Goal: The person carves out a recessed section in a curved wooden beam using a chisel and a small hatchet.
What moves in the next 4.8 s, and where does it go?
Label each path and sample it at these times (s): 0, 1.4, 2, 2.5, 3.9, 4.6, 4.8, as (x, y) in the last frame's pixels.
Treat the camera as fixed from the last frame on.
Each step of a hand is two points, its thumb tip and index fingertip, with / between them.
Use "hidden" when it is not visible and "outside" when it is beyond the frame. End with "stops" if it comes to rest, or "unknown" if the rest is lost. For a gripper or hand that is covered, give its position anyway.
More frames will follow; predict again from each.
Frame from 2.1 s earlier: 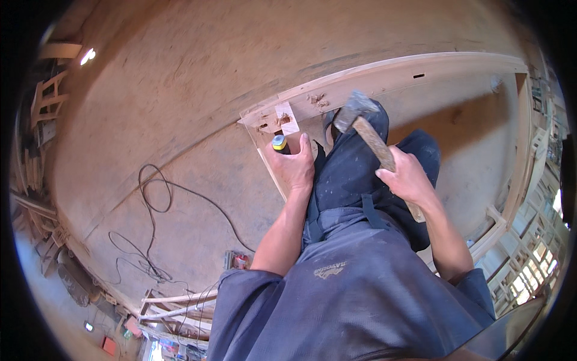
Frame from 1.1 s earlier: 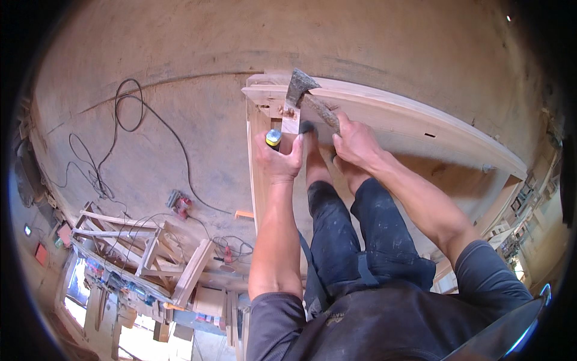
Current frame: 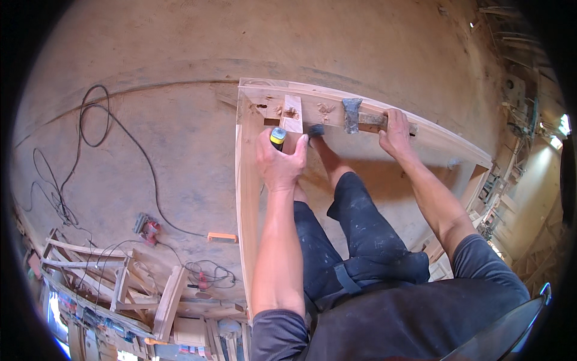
chisel with black and yellow handle: (278, 139) (256, 153) (254, 129) (236, 130) (224, 123) (258, 115) (258, 117)
small hatchet with wooden handle: (368, 118) (368, 147) (368, 177) (379, 169) (370, 174) (360, 174) (358, 173)
left hand: (303, 138)/(273, 130) (276, 143)/(249, 139) (225, 117)/(227, 120) (259, 126)/(242, 116) (261, 124)/(236, 80) (252, 95)/(248, 104) (248, 95)/(247, 107)
right hand: (384, 131)/(384, 112) (370, 164)/(371, 164) (365, 195)/(366, 192) (378, 190)/(374, 181) (356, 194)/(359, 187) (346, 196)/(350, 188) (344, 197)/(349, 188)

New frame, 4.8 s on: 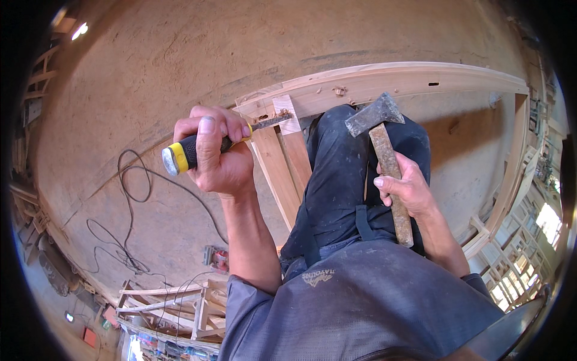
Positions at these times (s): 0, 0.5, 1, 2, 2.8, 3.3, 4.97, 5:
chisel with black and yellow handle: (225, 139) (377, 136) (366, 99) (330, 126) (332, 125) (236, 151) hidden hidden
small hatchet with wooden handle: (383, 149) (440, 150) (501, 193) (473, 194) (454, 189) (395, 179) (335, 157) (336, 158)
left hand: (205, 125)/(213, 135) (389, 131)/(374, 121) (386, 92)/(372, 90) (340, 110)/(322, 114) (340, 118)/(323, 117) (258, 125)/(251, 130) (316, 135)/(306, 113) (318, 137)/(303, 115)
right hand: (375, 180)/(379, 168) (406, 174)/(418, 163) (448, 185)/(463, 175) (420, 208)/(430, 200) (397, 200)/(402, 193) (385, 195)/(395, 190) (382, 176)/(383, 168) (382, 181)/(385, 173)

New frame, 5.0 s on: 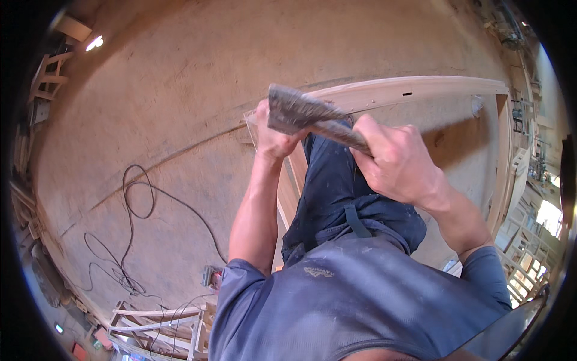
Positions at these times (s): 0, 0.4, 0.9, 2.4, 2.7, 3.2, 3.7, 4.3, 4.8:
chisel with black and yellow handle: hidden (236, 118) (230, 121) (308, 166) (314, 164) (316, 134) hidden hidden hidden
small hatchet with wooden handle: (327, 128) (360, 126) (383, 152) (413, 182) (426, 226) (382, 155) (398, 150) (390, 158) (387, 157)
left hand: (314, 123)/(303, 111) (241, 111)/(239, 114) (214, 114)/(203, 98) (333, 141)/(317, 152) (338, 137)/(321, 150) (336, 111)/(324, 126) (254, 149)/(251, 146) (230, 133)/(234, 145) (240, 131)/(241, 143)
right hand: (362, 145)/(361, 133) (370, 153)/(375, 137) (378, 179)/(382, 175) (388, 192)/(390, 175) (380, 198)/(389, 191) (383, 173)/(387, 162) (383, 173)/(392, 164) (380, 185)/(390, 181) (380, 184)/(390, 178)

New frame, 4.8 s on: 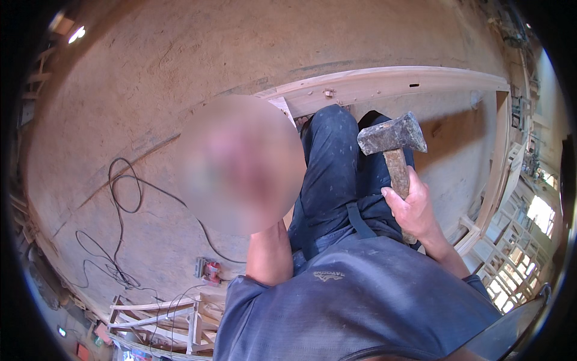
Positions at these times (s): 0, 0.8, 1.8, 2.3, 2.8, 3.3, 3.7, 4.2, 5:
chisel with black and yellow handle: hidden (232, 91) (249, 165) (298, 177) (316, 150) (321, 140) (198, 179) (229, 125) (297, 113)
small hatchet with wooden handle: (395, 160) (239, 39) (383, 141) (399, 173) (444, 256) (458, 251) (405, 167) (395, 161) (366, 123)
left hand: (227, 133)/(229, 148) (239, 57)/(235, 71) (256, 137)/(257, 147) (322, 151)/(306, 158) (331, 116)/(323, 133) (334, 109)/(325, 126) (214, 144)/(207, 153) (226, 107)/(220, 100) (321, 115)/(313, 107)
right hand: (386, 189)/(396, 182) (339, 103)/(338, 73) (385, 174)/(395, 165) (390, 187)/(400, 178) (387, 215)/(397, 217) (398, 209)/(405, 216) (391, 189)/(400, 184) (383, 192)/(393, 188) (387, 151)/(397, 147)

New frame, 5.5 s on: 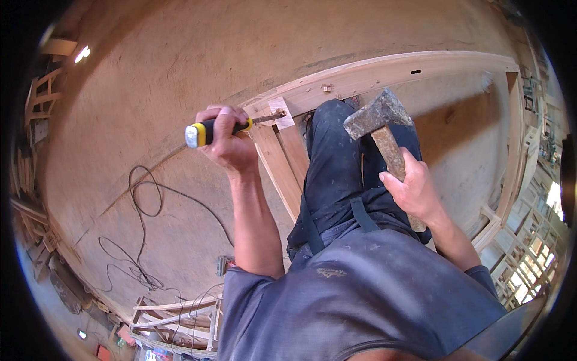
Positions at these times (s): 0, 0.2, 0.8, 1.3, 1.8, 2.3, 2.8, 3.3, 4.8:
chisel with black and yellow handle: (233, 127) (232, 123) (225, 121) (289, 135) (310, 136) (214, 144) (222, 145) (232, 144) (311, 135)
small hatchet with wooden handle: (386, 141) (383, 140) (377, 138) (425, 159) (389, 143) (401, 142) (399, 144) (396, 144) (408, 138)
left hand: (227, 114)/(225, 118) (240, 104)/(237, 110) (210, 95)/(217, 110) (293, 101)/(291, 113) (301, 132)/(295, 126) (197, 132)/(200, 143) (196, 137)/(199, 148) (199, 148)/(206, 157) (310, 141)/(310, 131)
right hand: (384, 173)/(394, 164) (382, 170)/(393, 161) (379, 171)/(388, 161) (376, 173)/(383, 159) (395, 174)/(404, 160) (396, 174)/(405, 163) (394, 176)/(401, 166) (391, 179)/(396, 167) (408, 166)/(416, 151)

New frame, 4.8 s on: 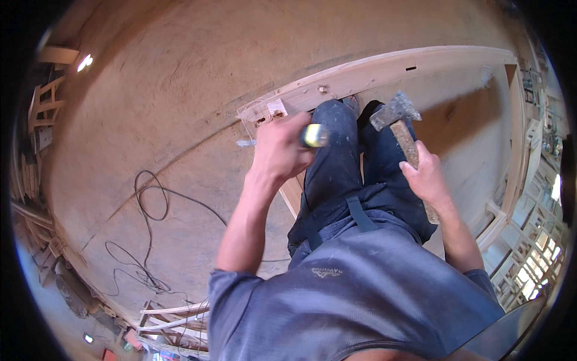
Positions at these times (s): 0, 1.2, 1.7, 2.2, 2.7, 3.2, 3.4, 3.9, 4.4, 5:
chisel with black and yellow handle: (305, 136) (292, 175) (280, 177) (279, 191) (274, 179) (268, 184) (249, 189) (296, 149) (265, 168) (273, 169)
small hatchet with wooden handle: (402, 134) (363, 89) (340, 113) (342, 142) (341, 152) (345, 97) (347, 101) (380, 133) (386, 140) (390, 123)
straight wooden plank with notched end: (279, 110) (306, 176) (309, 187) (315, 193) (312, 190) (309, 182) (309, 182) (331, 171) (307, 186) (313, 185)
left hand: (304, 142)/(304, 132) (312, 160)/(285, 167) (292, 163)/(285, 165) (298, 172)/(278, 174) (289, 166)/(276, 166) (276, 168)/(261, 170) (254, 159)/(236, 162) (312, 150)/(301, 151) (283, 162)/(274, 165) (289, 161)/(282, 169)
right hand: (403, 163)/(410, 147) (383, 104)/(377, 96) (360, 125)/(355, 118) (332, 172)/(340, 168) (348, 175)/(349, 170) (366, 111)/(361, 105) (366, 122)/(362, 117) (384, 153)/(381, 145) (390, 161)/(391, 157) (394, 146)/(395, 142)

